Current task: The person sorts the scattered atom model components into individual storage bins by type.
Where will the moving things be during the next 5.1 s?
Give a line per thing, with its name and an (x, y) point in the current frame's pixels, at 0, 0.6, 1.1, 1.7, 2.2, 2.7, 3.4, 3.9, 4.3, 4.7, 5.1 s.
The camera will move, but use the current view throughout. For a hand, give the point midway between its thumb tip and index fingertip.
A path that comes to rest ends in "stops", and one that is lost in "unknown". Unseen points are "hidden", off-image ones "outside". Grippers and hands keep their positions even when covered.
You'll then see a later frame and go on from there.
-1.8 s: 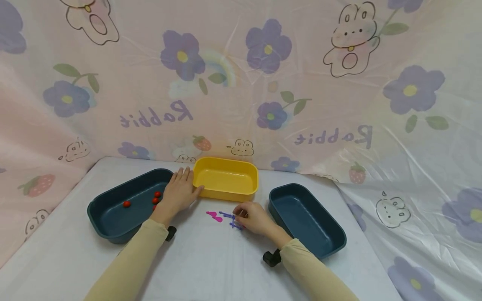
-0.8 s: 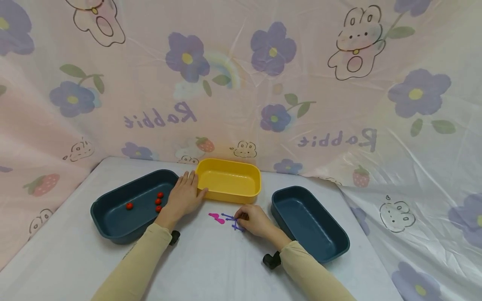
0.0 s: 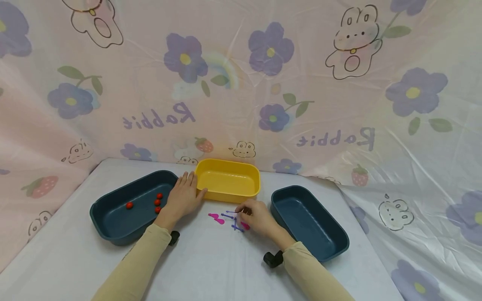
purple bond stick: (232, 212) (231, 185) (230, 174) (231, 172) (233, 176) stops
right hand: (238, 215) (236, 188) (235, 176) (237, 174) (237, 174) (238, 179) (237, 207) (233, 217) stops

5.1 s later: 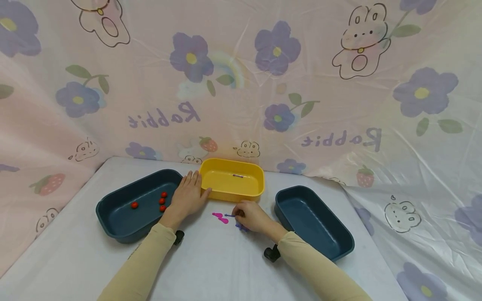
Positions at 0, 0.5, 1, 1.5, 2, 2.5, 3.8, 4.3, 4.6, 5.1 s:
purple bond stick: (231, 216) (231, 215) (230, 214) (228, 206) (232, 190) (235, 176) stops
right hand: (235, 219) (235, 219) (235, 218) (234, 210) (238, 194) (240, 181) (239, 174) (240, 175) (242, 183) (245, 206)

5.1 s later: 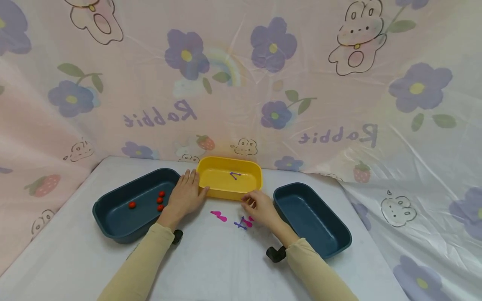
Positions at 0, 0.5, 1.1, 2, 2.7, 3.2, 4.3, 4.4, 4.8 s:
purple bond stick: (241, 222) (241, 222) (240, 222) (238, 221) (237, 214) (238, 200) (234, 173) stops
right hand: (243, 204) (244, 220) (243, 223) (241, 223) (240, 217) (241, 204) (237, 174) stops

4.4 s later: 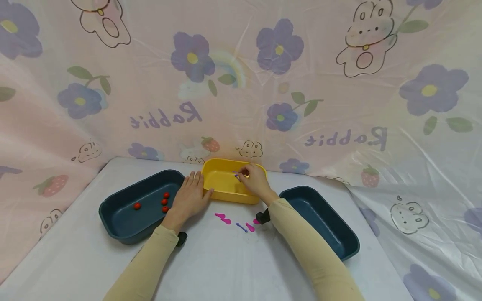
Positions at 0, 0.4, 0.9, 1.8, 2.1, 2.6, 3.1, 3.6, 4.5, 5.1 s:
purple bond stick: (242, 227) (242, 227) (242, 227) (242, 227) (242, 227) (242, 227) (242, 227) (241, 228) (241, 223) (240, 209)
right hand: (241, 175) (240, 173) (241, 175) (244, 197) (245, 209) (247, 227) (246, 233) (245, 233) (245, 228) (243, 213)

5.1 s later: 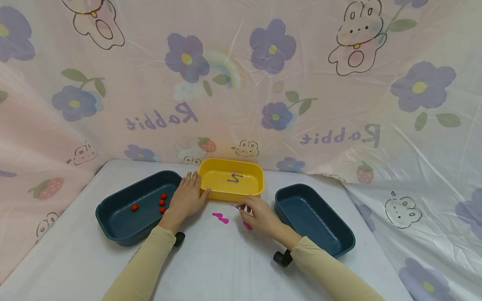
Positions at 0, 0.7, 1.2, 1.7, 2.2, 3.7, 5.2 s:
purple bond stick: (237, 207) (237, 188) (239, 179) (239, 177) (238, 176) (234, 183) (234, 183)
right hand: (240, 212) (240, 193) (241, 182) (241, 179) (240, 176) (251, 175) (341, 227)

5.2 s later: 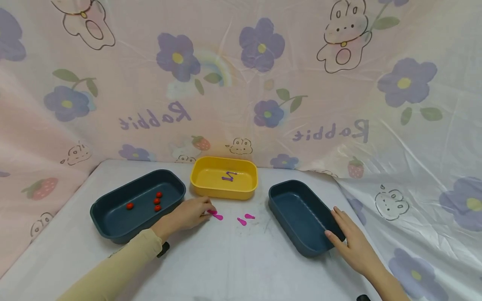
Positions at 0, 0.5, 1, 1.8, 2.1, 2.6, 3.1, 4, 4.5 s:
pink teardrop model piece: (212, 212) (210, 212) (210, 212) (209, 212) (210, 212) (218, 205) (237, 199) (284, 198) (300, 203)
left hand: (214, 218) (213, 218) (212, 218) (212, 218) (212, 216) (221, 211) (239, 205) (284, 204) (301, 208)
right hand: (332, 221) (339, 231) stops

